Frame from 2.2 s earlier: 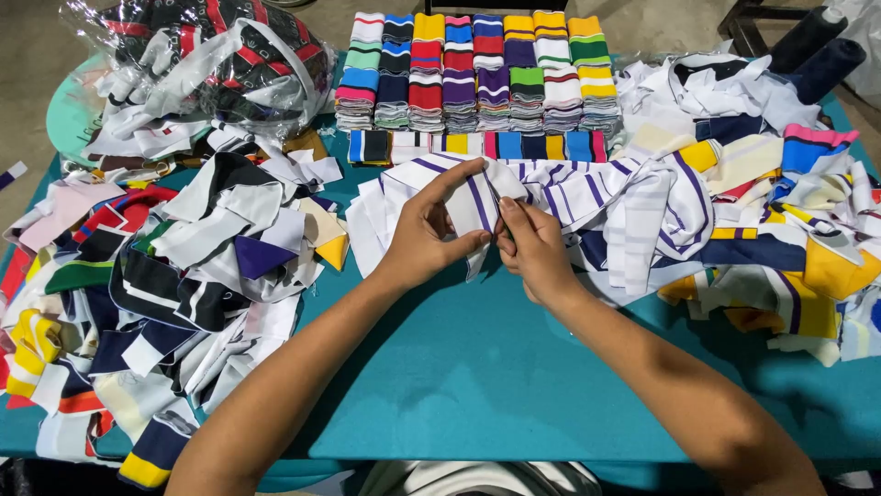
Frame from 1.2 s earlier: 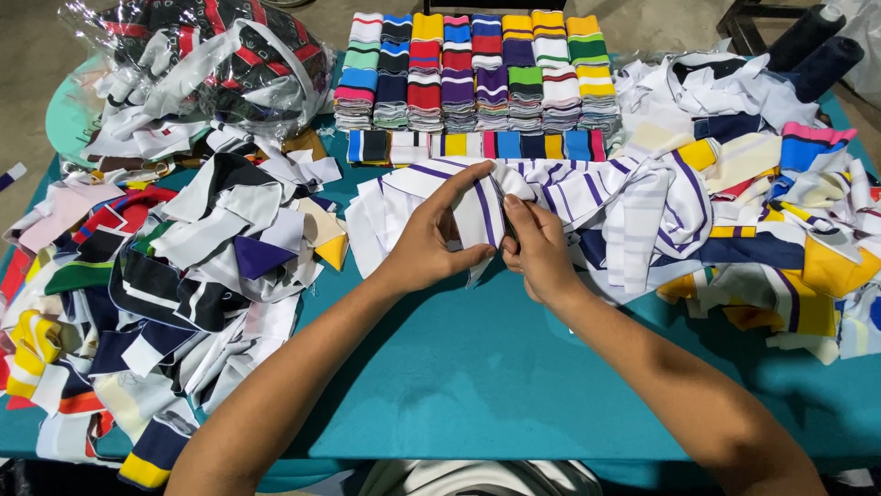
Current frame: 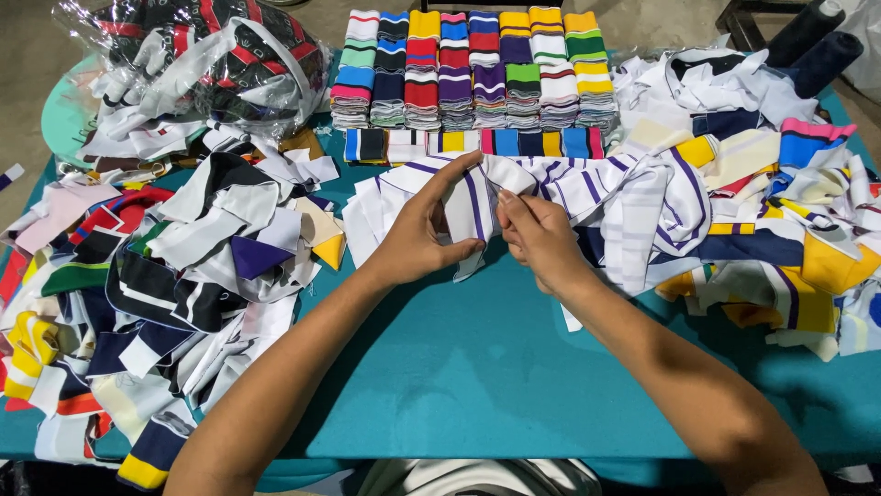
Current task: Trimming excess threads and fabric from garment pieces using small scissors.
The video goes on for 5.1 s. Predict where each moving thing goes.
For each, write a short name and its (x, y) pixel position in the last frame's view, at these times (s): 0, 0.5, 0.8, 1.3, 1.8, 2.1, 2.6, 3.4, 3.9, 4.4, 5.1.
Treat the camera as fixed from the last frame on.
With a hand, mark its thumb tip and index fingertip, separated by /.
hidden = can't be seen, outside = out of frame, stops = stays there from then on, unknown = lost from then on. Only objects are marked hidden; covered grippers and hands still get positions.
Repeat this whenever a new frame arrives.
small red-handled thread scissors: (500, 201) (577, 170) (517, 202) (591, 171) (629, 142) (573, 196) (618, 157) (582, 186) (533, 166) (522, 169) (509, 186)
white fabric piece with purple stripes: (501, 190) (495, 194) (487, 208) (495, 226) (506, 203) (483, 225) (496, 220) (487, 220) (481, 215) (477, 215) (486, 219)
left hand: (480, 245)/(478, 151) (463, 219)/(455, 149) (436, 176)/(443, 171) (425, 184)/(432, 168) (427, 166)/(418, 194) (408, 206)/(405, 238) (433, 215)/(429, 229) (424, 172)/(449, 150) (447, 155)/(435, 225) (468, 140)/(468, 174) (483, 201)/(470, 233)
right hand: (502, 190)/(499, 227) (541, 162)/(557, 162) (520, 211)/(519, 188) (561, 155)/(568, 153) (600, 128)/(605, 125) (560, 213)/(559, 178) (601, 159)/(604, 127) (533, 186)/(547, 160) (506, 177)/(503, 171) (497, 177)/(496, 176) (489, 188)/(485, 190)

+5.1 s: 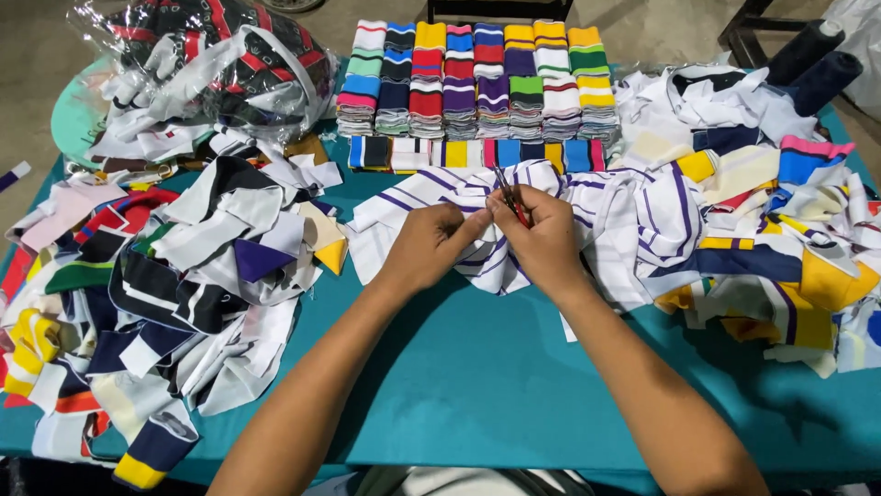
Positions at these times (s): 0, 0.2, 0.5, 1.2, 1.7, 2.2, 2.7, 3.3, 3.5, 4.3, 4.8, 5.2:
small red-handled thread scissors: (511, 198) (515, 200) (514, 193) (516, 207) (524, 215) (481, 233) (485, 226) (476, 226) (477, 223) stops
white fabric piece with purple stripes: (487, 231) (481, 230) (481, 229) (477, 213) (480, 228) (484, 201) stops
left hand: (485, 214)/(472, 244) (463, 194)/(467, 194) (476, 207)/(465, 241) (461, 197)/(428, 151) (455, 196)/(466, 166) (455, 225)/(442, 149) (457, 216)/(447, 154) (458, 220)/(452, 154) (454, 218)/(445, 153) (455, 222)/(447, 154) (450, 221)/(442, 150) (459, 226)/(451, 153)
right hand: (491, 201)/(487, 202) (489, 198)/(490, 201) (492, 195)/(490, 201) (482, 222)/(486, 212) (502, 201)/(511, 187) (494, 212)/(466, 247) (500, 211)/(468, 237) (486, 211)/(466, 249) (487, 211)/(470, 251) stops

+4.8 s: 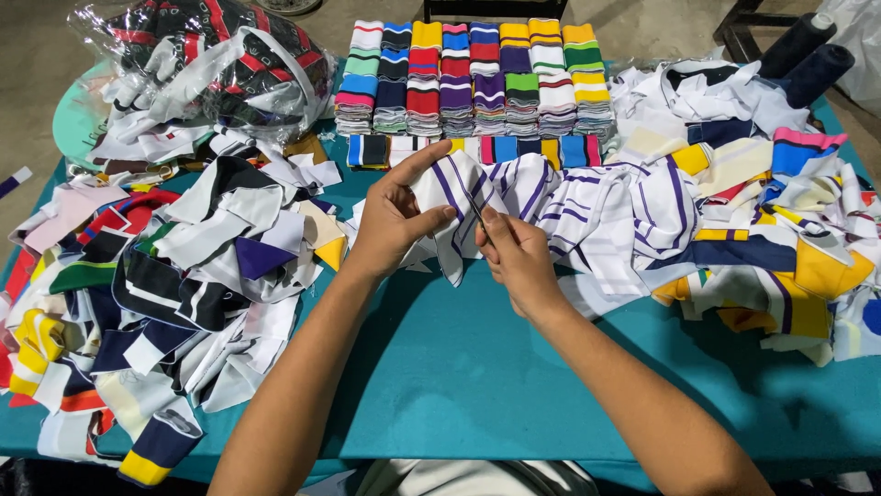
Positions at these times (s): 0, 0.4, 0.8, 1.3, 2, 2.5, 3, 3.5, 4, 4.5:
left hand: (450, 216)/(441, 146) (458, 221)/(450, 150) (459, 220)/(448, 147) (459, 222)/(453, 151) (457, 219)/(448, 145) (452, 216)/(439, 141) (461, 224)/(450, 147) (462, 230)/(454, 151) (466, 231)/(458, 151) (475, 233)/(467, 153)

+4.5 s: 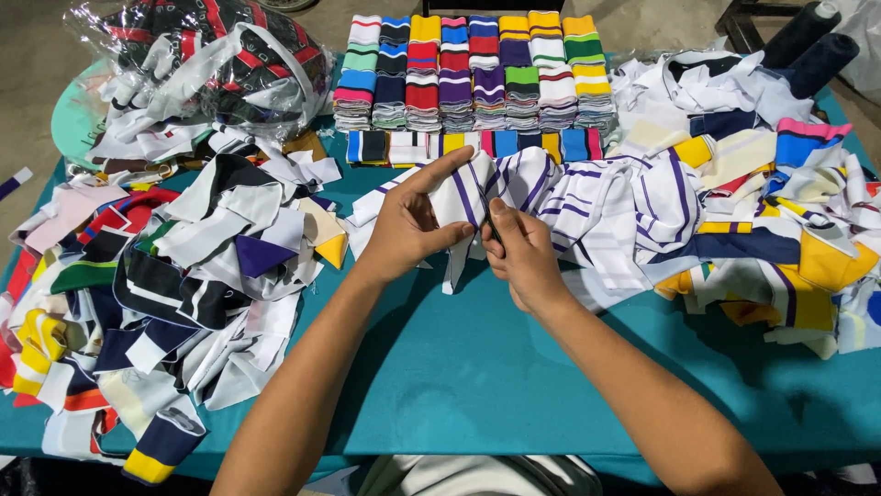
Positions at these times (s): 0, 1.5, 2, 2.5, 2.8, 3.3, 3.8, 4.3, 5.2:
small red-handled thread scissors: (489, 215) (498, 210) (496, 210) (522, 211) (666, 145) (572, 196) (595, 181) (633, 148) (616, 141)
white fabric piece with purple stripes: (491, 187) (495, 194) (493, 191) (481, 210) (512, 186) (493, 210) (499, 216) (505, 203) (500, 212)
left hand: (478, 227)/(469, 145) (486, 248)/(489, 161) (479, 236)/(476, 146) (409, 174)/(422, 159) (419, 175)/(407, 112) (428, 200)/(427, 164) (442, 200)/(451, 180) (433, 201)/(428, 130) (453, 215)/(411, 227)
right hand: (494, 198)/(483, 238) (505, 193)/(500, 235) (503, 191)/(490, 234) (524, 223)/(527, 195) (631, 164)/(629, 136) (557, 202)/(560, 188) (566, 172)/(579, 144) (593, 146)/(594, 156) (598, 157)/(590, 142)

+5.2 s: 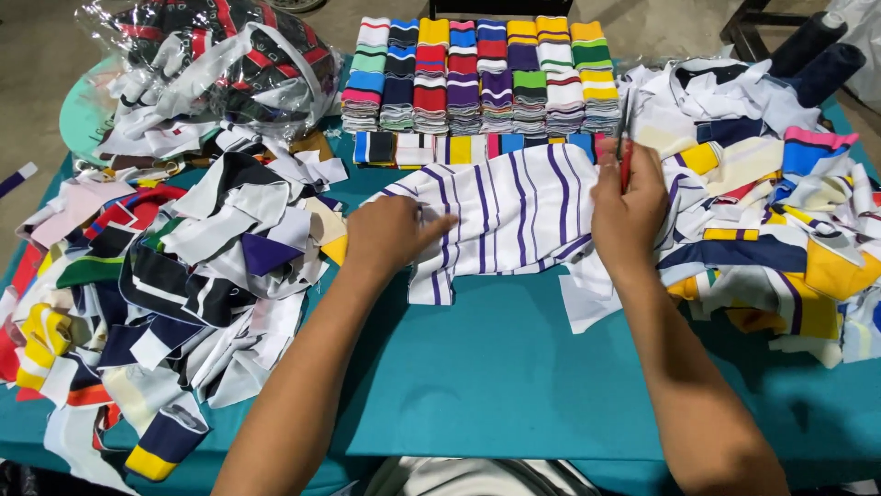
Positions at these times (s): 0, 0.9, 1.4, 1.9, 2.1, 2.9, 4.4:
small red-handled thread scissors: (624, 145) (549, 181) (554, 165) (556, 174) (532, 194) (506, 190) (508, 217)
left hand: (459, 216)/(417, 227) (450, 175)/(450, 198) (450, 206)/(464, 225) (457, 190)/(457, 217) (438, 185)/(444, 216) (482, 247)/(491, 251) (435, 195)/(415, 137)
right hand: (606, 161)/(598, 146) (555, 176)/(530, 184) (562, 164)/(539, 164) (561, 173)/(536, 181) (539, 196)/(506, 197) (519, 202)/(493, 224) (524, 200)/(488, 220)

